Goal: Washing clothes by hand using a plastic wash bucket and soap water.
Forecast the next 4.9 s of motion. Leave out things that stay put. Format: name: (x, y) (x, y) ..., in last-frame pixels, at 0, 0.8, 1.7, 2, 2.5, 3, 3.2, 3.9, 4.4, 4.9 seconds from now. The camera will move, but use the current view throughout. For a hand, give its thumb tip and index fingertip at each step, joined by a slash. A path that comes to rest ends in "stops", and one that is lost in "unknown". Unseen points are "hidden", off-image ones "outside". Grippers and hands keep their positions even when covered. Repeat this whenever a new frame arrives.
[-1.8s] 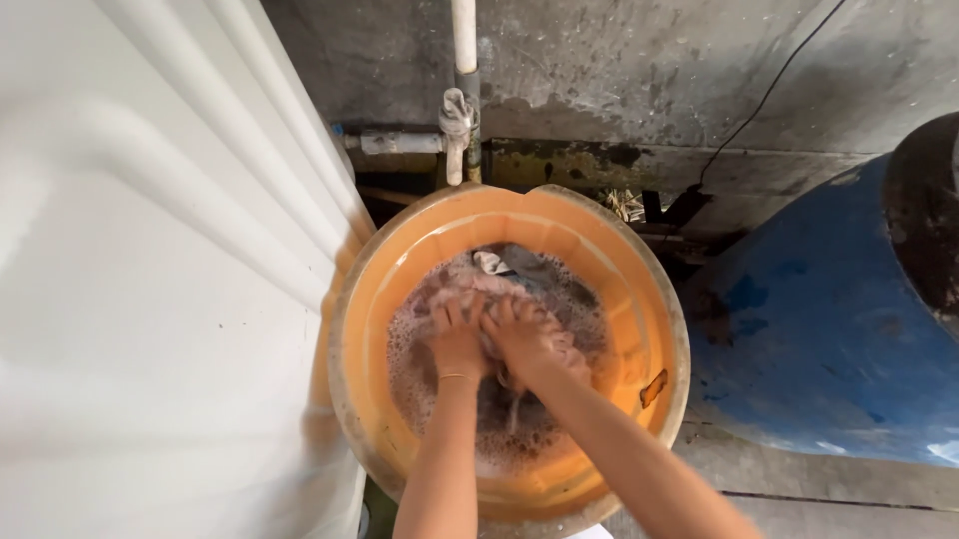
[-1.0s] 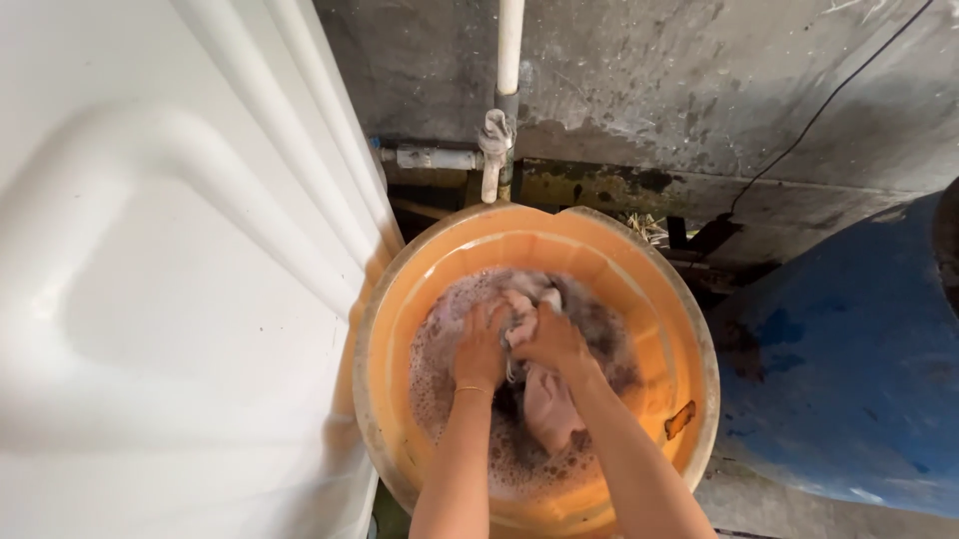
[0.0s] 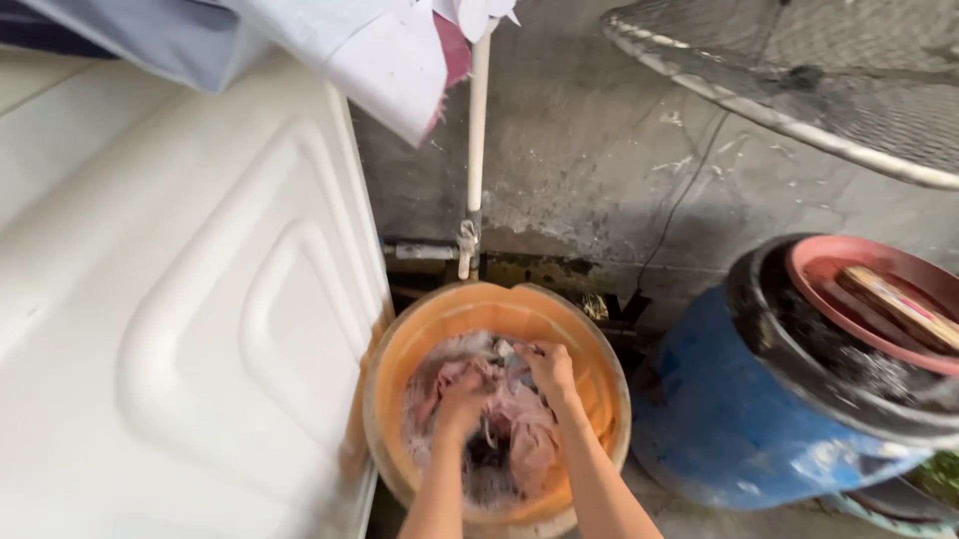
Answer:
bundle of wet mixed clothes: (487, 412) (485, 434) (485, 434) (485, 434) (485, 434) (489, 415) (485, 412) (478, 408) (494, 393) (490, 389)
pale pink garment: (524, 427) (524, 427) (524, 427) (524, 427) (524, 427) (524, 427) (524, 427) (522, 449) (521, 416) (521, 416)
small lilac sock: (514, 359) (527, 360) (543, 349) (537, 352) (517, 358) (519, 366) (520, 368) (522, 377) (532, 380) (532, 380)
left hand: (491, 398)/(486, 384) (482, 346)/(491, 352) (530, 369)/(524, 370) (509, 366)/(507, 348) (492, 343)/(502, 352) (426, 381)/(426, 389) (415, 397)/(423, 395) (478, 468)/(469, 474) (456, 370)/(453, 369) (441, 389)/(442, 366)
right hand: (519, 346)/(523, 352) (547, 356)/(547, 358) (568, 332)/(550, 322) (582, 332)/(571, 328) (553, 326)/(545, 327) (443, 432)/(455, 401) (444, 442)/(429, 419) (516, 459)/(512, 389) (473, 423)/(475, 368) (456, 444)/(443, 397)

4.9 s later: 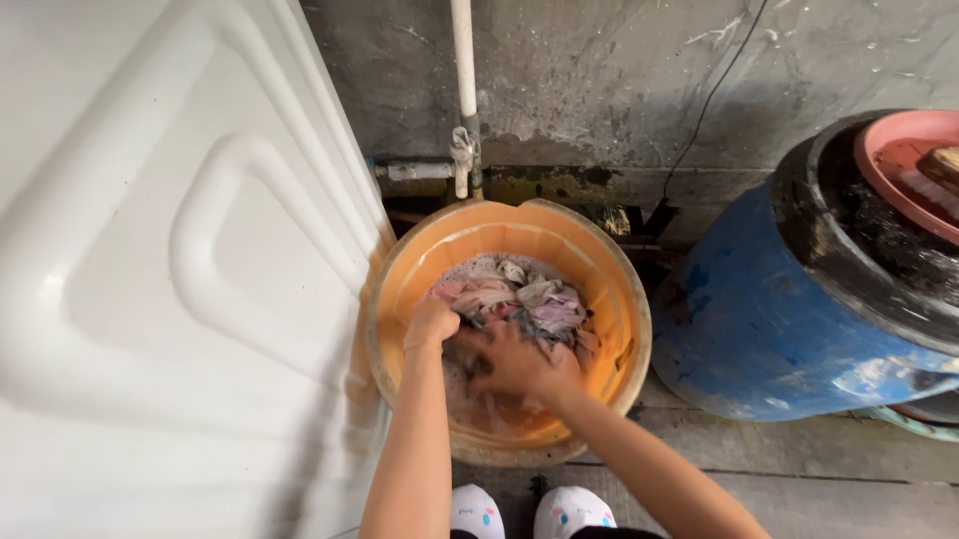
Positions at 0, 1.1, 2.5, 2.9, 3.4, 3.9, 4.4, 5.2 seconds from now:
bundle of wet mixed clothes: (509, 322) (497, 334) (505, 345) (503, 341) (502, 332) (499, 359) (498, 339) (499, 332)
pale pink garment: (557, 359) (557, 359) (557, 359) (557, 359) (510, 379) (482, 390) (477, 392) hidden
left hand: (458, 323)/(458, 299) (479, 327)/(469, 342) (485, 377)/(474, 380) (475, 375)/(469, 368) (474, 352)/(462, 323) (466, 342)/(460, 327) (459, 347)/(490, 294) (466, 311)/(464, 299)
right hand: (477, 379)/(460, 333) (511, 329)/(523, 310) (508, 347)/(509, 327) (485, 328)/(449, 283) (507, 348)/(494, 309) (535, 347)/(523, 300) (528, 371)/(506, 300) (525, 346)/(503, 290)

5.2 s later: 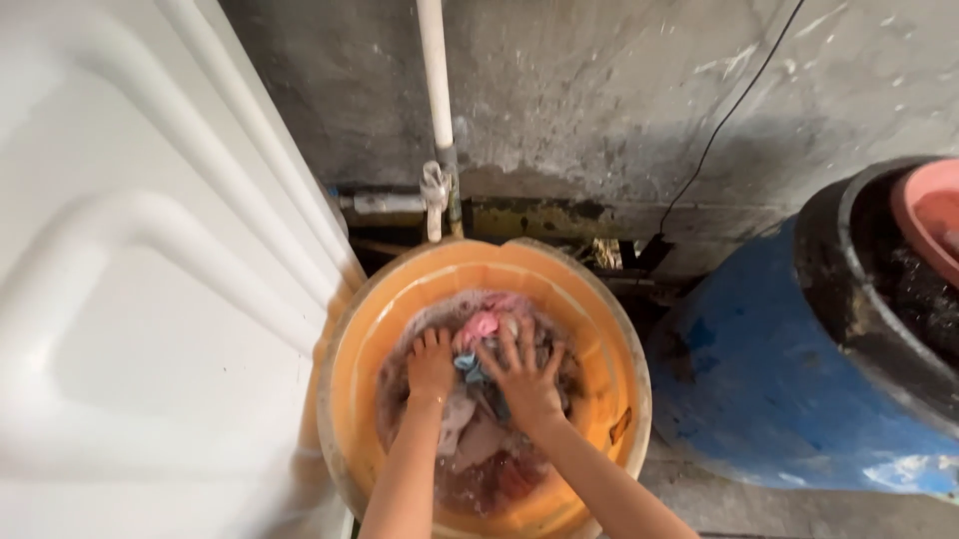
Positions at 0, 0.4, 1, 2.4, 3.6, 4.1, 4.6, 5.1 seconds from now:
bundle of wet mixed clothes: (482, 389) (477, 381) (484, 395) (472, 390) (475, 389) (476, 397) (477, 391) (469, 372)
left hand: (447, 353)/(445, 339) (486, 440)/(434, 345) (450, 393)/(436, 354) (447, 393)/(449, 353) (442, 345)/(437, 344) (475, 438)/(445, 349) (450, 388)/(432, 340) (461, 378)/(422, 314)
right hand: (512, 401)/(488, 339) (475, 345)/(464, 311) (508, 390)/(506, 340) (509, 425)/(503, 358) (527, 453)/(512, 358) (524, 394)/(528, 374) (503, 366)/(501, 358) (488, 360)/(475, 331)

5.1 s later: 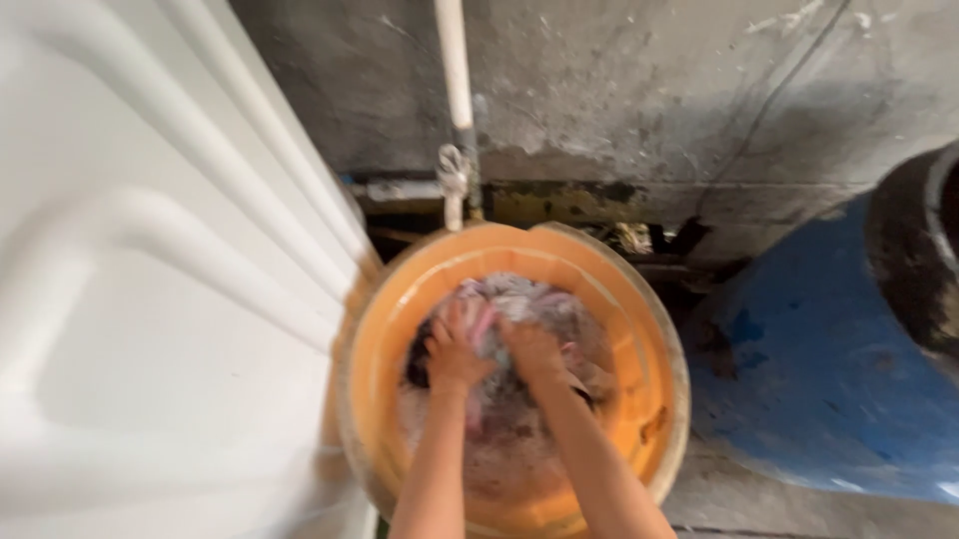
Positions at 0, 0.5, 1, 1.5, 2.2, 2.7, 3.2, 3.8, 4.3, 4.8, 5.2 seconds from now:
bundle of wet mixed clothes: (502, 359) (513, 364) (507, 373) (503, 367) (518, 404) (541, 381) (511, 390) (513, 382) (524, 409) (514, 394) (513, 382)
pale pink garment: hidden hidden hidden (483, 332) (491, 343) (463, 357) (424, 409) (461, 361) (465, 379) (440, 383) (443, 369)
left hand: (494, 365)/(454, 300) (462, 347)/(458, 304) (476, 424)/(494, 370) (478, 356)/(455, 337) (488, 371)/(463, 324) (442, 362)/(456, 314) (465, 391)/(475, 346) (469, 357)/(466, 322) (465, 360)/(467, 323) (470, 371)/(468, 359) (457, 346)/(452, 345)
right hand: (520, 347)/(508, 317) (543, 354)/(535, 307) (573, 405)/(549, 365) (518, 359)/(514, 328) (530, 374)/(534, 345) (640, 252)/(639, 221) (500, 424)/(483, 332) (504, 352)/(488, 315) (528, 382)/(524, 342) (552, 478)/(512, 378) (530, 386)/(535, 357)

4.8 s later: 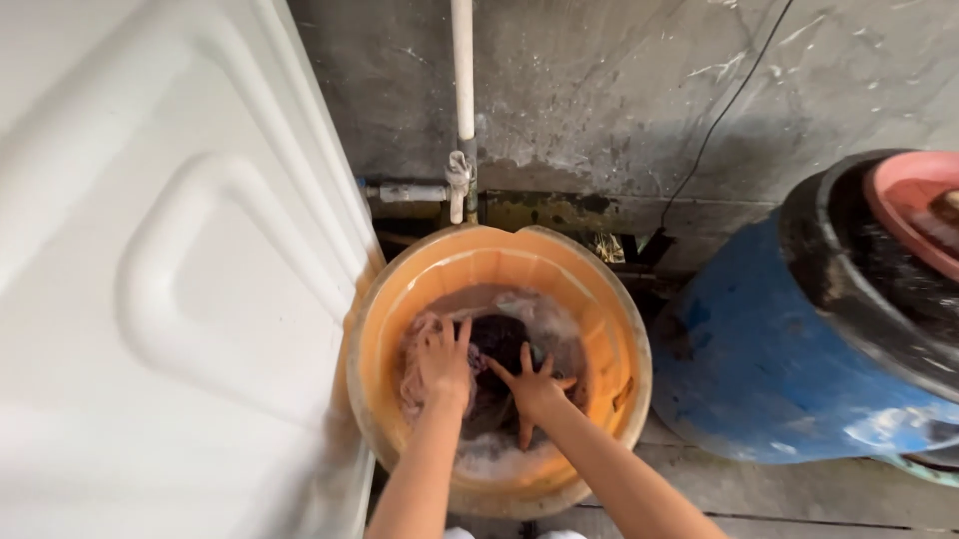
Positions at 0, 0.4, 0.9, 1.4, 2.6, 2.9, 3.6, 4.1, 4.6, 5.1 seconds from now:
bundle of wet mixed clothes: (491, 374) (491, 366) (483, 373) (484, 327) (481, 385) (482, 390) (465, 401) (475, 376) (478, 392) (482, 398)
pale pink garment: (427, 367) (430, 353) (435, 334) (439, 313) (486, 345) (481, 341) (497, 216) (479, 310) (480, 339) (485, 298)
left hand: (454, 356)/(452, 347) (442, 337)/(438, 336) (464, 379)/(450, 328) (513, 352)/(482, 325) (446, 368)/(427, 342) (454, 384)/(439, 342) (467, 251)/(468, 249) (466, 314)/(439, 294) (460, 329)/(458, 339) (454, 310)/(429, 272)
right hand: (522, 440)/(490, 357) (506, 371)/(511, 347) (507, 368)/(505, 342) (469, 251)/(482, 241) (480, 378)/(499, 357) (482, 339)/(488, 319) (521, 170)/(513, 154) (483, 325)/(506, 290) (500, 334)/(501, 334) (524, 277)/(522, 260)

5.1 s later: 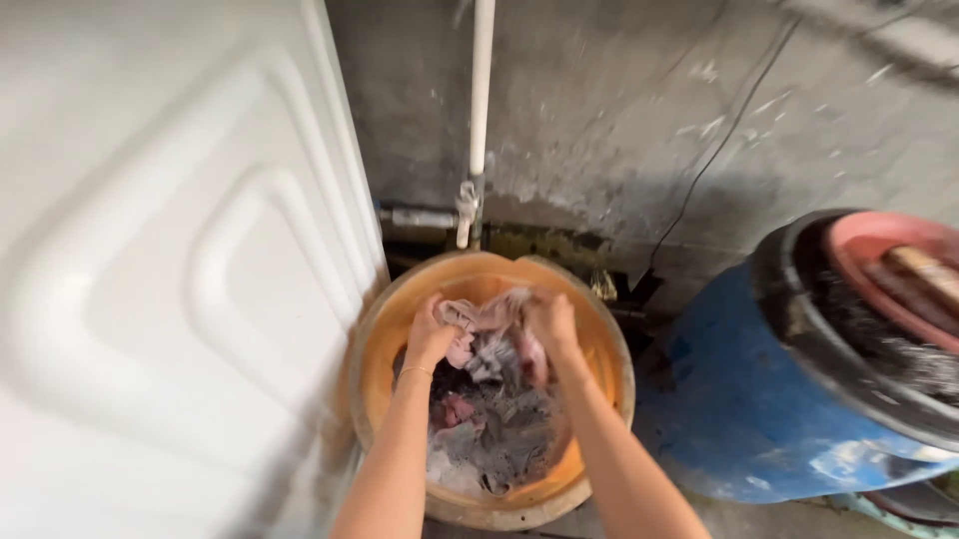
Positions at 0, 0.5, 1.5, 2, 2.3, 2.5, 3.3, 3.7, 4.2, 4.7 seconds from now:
bundle of wet mixed clothes: (487, 412) outside outside outside outside outside (491, 394) (491, 396) (493, 407) (492, 415)
pale pink garment: (491, 322) (524, 239) (497, 336) (519, 327) (519, 291) (516, 254) (460, 385) (488, 374) (479, 405) (488, 380)
left hand: (461, 331)/(439, 294) (463, 211)/(467, 199) (501, 293)/(493, 270) (431, 313)/(429, 294) (408, 222)/(425, 213) (403, 166)/(437, 157) (472, 374)/(462, 367) (479, 352)/(474, 352) (471, 444)/(465, 366) (478, 387)/(458, 360)
right hand: (529, 303)/(528, 288) (598, 148)/(584, 133) (558, 274)/(549, 257) (612, 252)/(597, 250) (634, 264)/(613, 248) (653, 244)/(627, 230) (504, 382)/(520, 371) (503, 432)/(534, 383) (532, 389)/(516, 347) (505, 407)/(511, 373)

